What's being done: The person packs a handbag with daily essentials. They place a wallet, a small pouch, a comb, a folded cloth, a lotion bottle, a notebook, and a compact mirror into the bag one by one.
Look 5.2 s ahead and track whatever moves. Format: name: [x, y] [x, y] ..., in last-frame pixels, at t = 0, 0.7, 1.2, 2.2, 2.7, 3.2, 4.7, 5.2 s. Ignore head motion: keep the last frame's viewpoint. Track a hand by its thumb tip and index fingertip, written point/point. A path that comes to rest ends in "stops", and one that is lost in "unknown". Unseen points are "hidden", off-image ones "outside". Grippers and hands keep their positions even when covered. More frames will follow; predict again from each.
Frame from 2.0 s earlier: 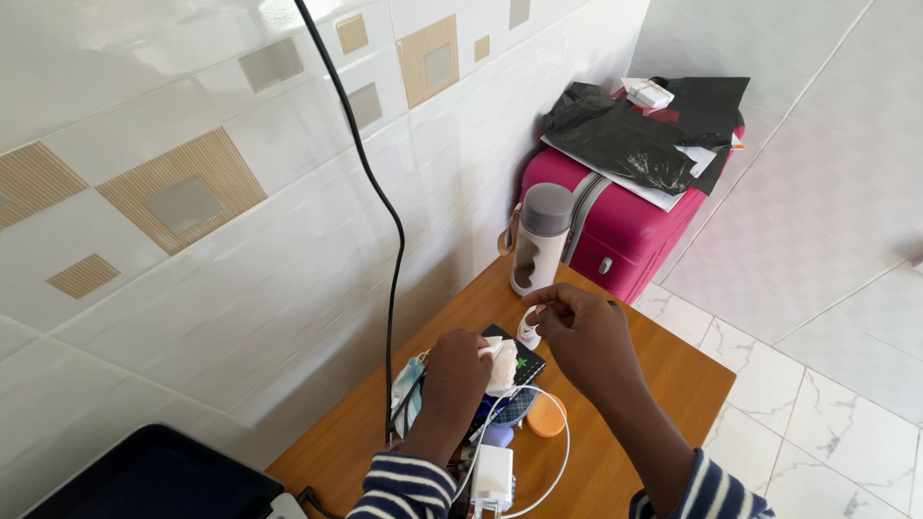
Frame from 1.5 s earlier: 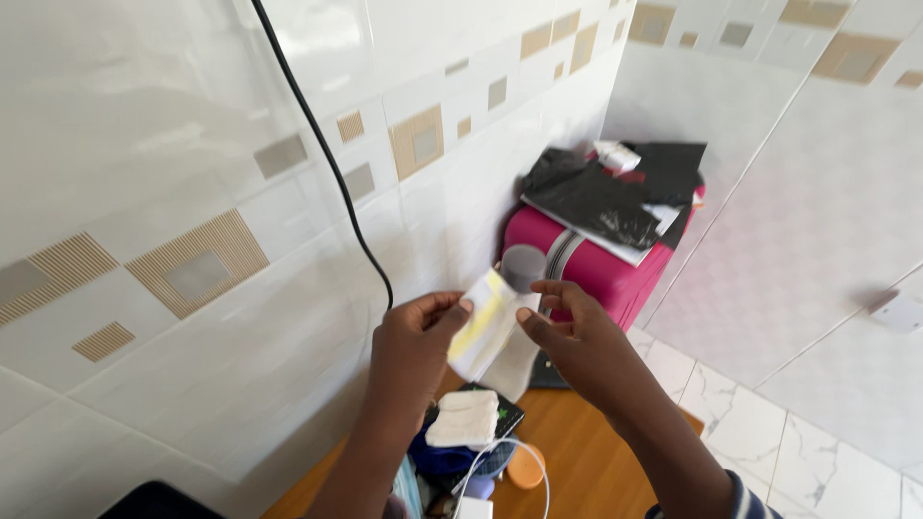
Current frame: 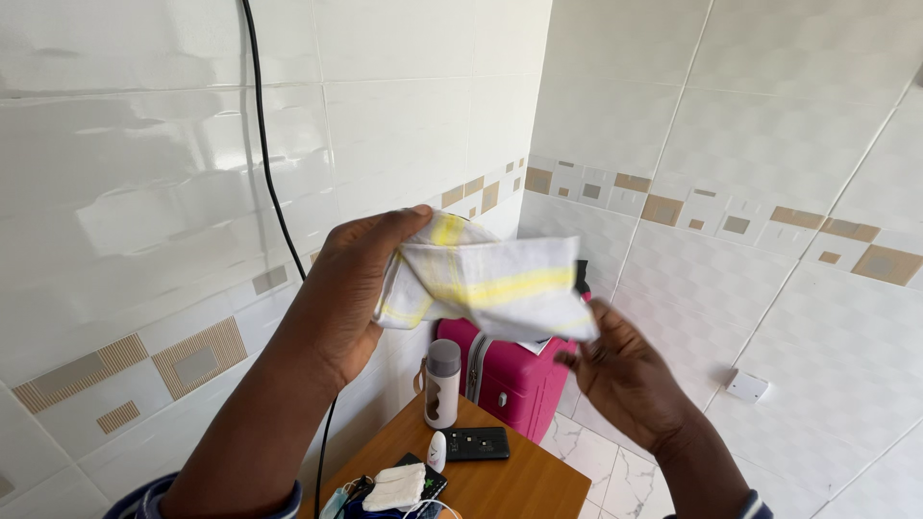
white cloth with yellow stripes: [483, 281] [576, 332] [570, 326] [537, 308] [506, 274] [513, 296] [580, 313] [586, 248]
left hand: [420, 212]/[447, 233] [552, 296]/[535, 262] [492, 302]/[494, 288] [487, 176]/[463, 193] [476, 94]/[452, 116] [611, 100]/[579, 122] [501, 226]/[548, 244] [491, 166]/[523, 177]
right hand: [584, 340]/[572, 305] [550, 247]/[535, 250] [578, 264]/[574, 266] [615, 284]/[638, 312] [664, 328]/[634, 315] [580, 397]/[555, 328] [666, 238]/[632, 232] [769, 133]/[744, 186]

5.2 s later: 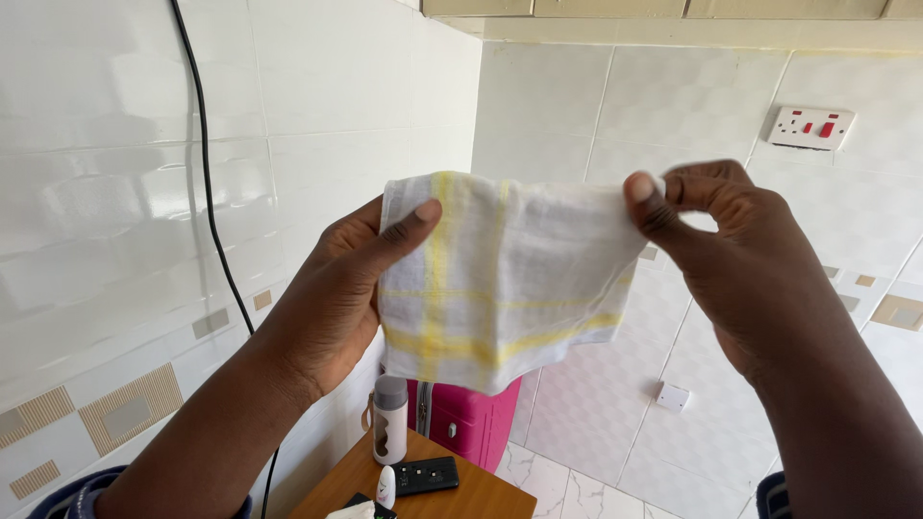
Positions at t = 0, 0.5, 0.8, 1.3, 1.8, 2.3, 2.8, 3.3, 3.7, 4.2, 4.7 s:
white cloth with yellow stripes: [505, 277] [521, 293] [525, 294] [584, 247] [623, 291] [675, 357] [787, 375] outside outside outside outside
left hand: [417, 209]/[450, 217] [447, 226]/[455, 209] [474, 260]/[451, 199] [599, 328]/[576, 203] [578, 284]/[518, 215] [609, 301]/[646, 312] [756, 364]/[753, 328] outside outside outside outside
right hand: [633, 182]/[628, 222] [643, 200]/[623, 200] [621, 255]/[631, 206] [574, 264]/[588, 203] [652, 274]/[665, 183] [710, 332]/[690, 328] [875, 415]/[887, 373] outside outside outside outside

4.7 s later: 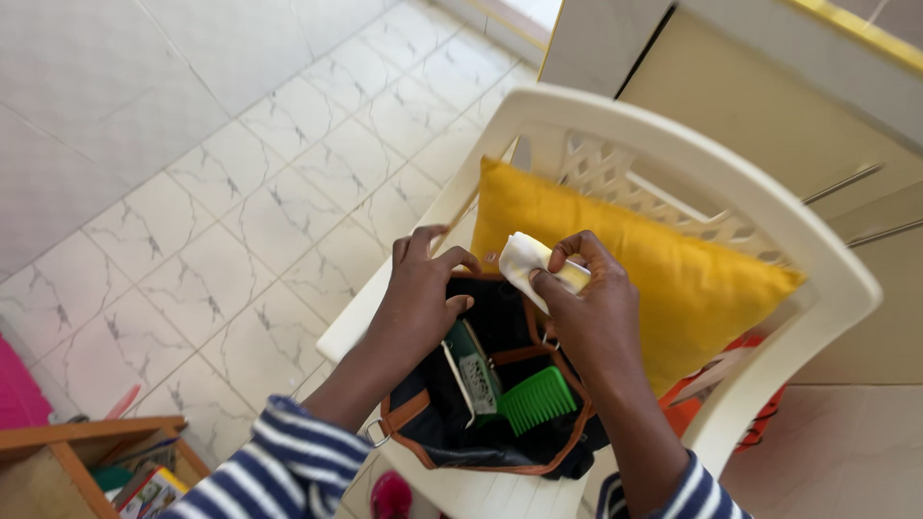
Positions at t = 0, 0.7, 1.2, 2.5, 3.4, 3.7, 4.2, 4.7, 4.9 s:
left hand: [469, 307]/[476, 267] [431, 311]/[459, 287] [427, 310]/[454, 292] unknown
right hand: [534, 276]/[557, 273] [434, 322]/[434, 323] [424, 336]/[430, 338] unknown

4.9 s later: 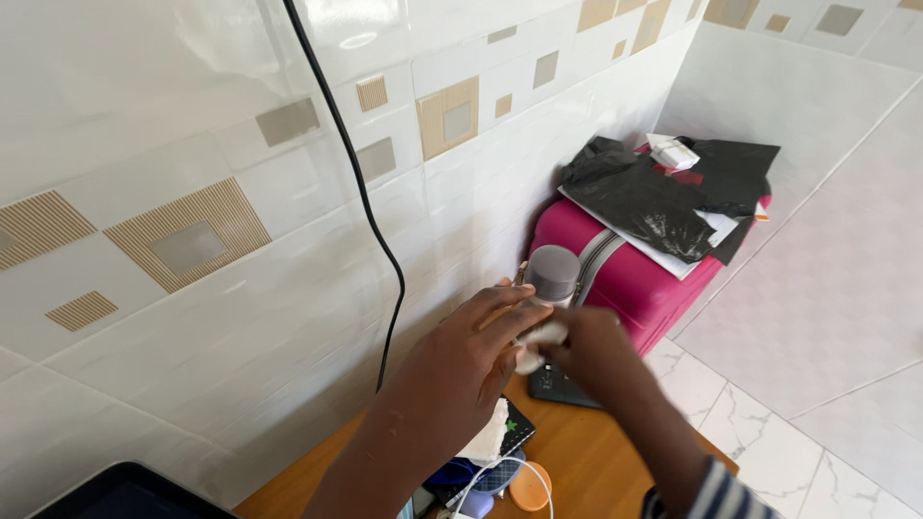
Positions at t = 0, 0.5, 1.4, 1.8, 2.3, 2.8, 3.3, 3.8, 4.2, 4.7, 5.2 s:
small white roll-on bottle: [538, 343] outside hidden hidden hidden outside outside outside outside hidden hidden
left hand: [519, 348]/[548, 302] outside unknown
right hand: [535, 348]/[532, 326] outside/[854, 338] unknown

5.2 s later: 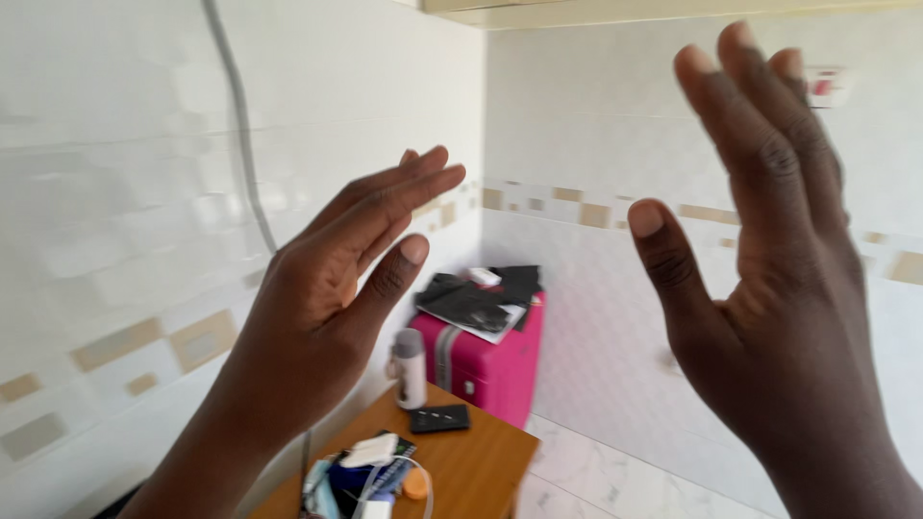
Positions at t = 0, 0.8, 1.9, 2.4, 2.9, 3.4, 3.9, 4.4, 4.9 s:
black notebook with green flower and stars: [399, 448] [399, 448] [399, 448] [367, 471] [356, 452] [362, 410] [373, 329] [360, 282] [352, 283]
folded wad of white tissue: [369, 451] [369, 451] [348, 422] [317, 406] [317, 421] [317, 422] [282, 362] [288, 335] hidden
left hand: [422, 246]/[458, 180] [286, 324]/[297, 295] [323, 421]/[330, 378] [303, 389]/[303, 389] [304, 401]/[306, 403] [306, 398]/[308, 398] [265, 335]/[271, 331] [276, 297]/[249, 293] [228, 274]/[305, 272]
right hand: [621, 213]/[687, 72] [347, 286]/[350, 259] [336, 403]/[351, 400] [371, 465]/[384, 476] [363, 436]/[372, 438] [366, 376]/[379, 373] [394, 287]/[391, 289] [385, 250]/[379, 259] [383, 250]/[394, 260]

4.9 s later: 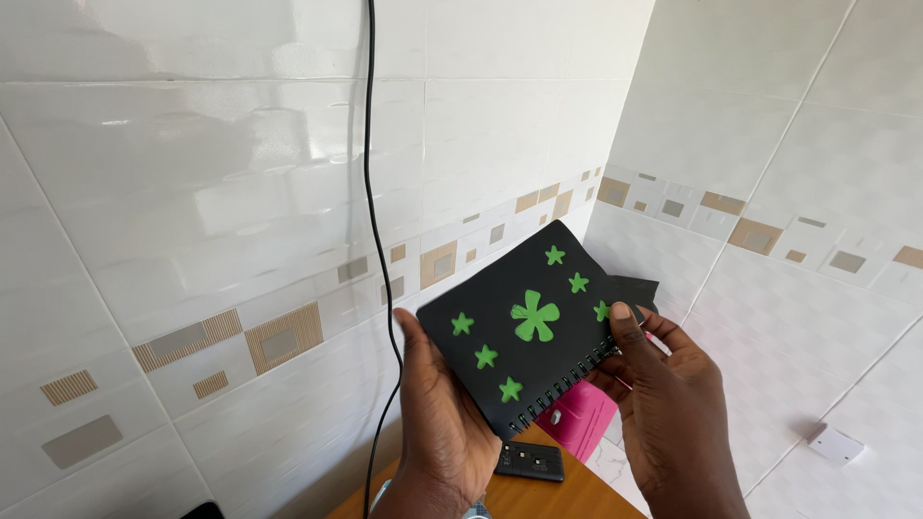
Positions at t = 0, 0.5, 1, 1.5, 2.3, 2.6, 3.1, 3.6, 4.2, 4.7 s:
black notebook with green flower and stars: [531, 323] [565, 349] [754, 428] outside hidden hidden outside outside outside outside
left hand: [401, 313]/[483, 307] [532, 344]/[507, 335] [672, 397]/[653, 385] outside unknown
right hand: [625, 309]/[620, 315] [601, 329]/[593, 338] [771, 414]/[754, 413] outside unknown

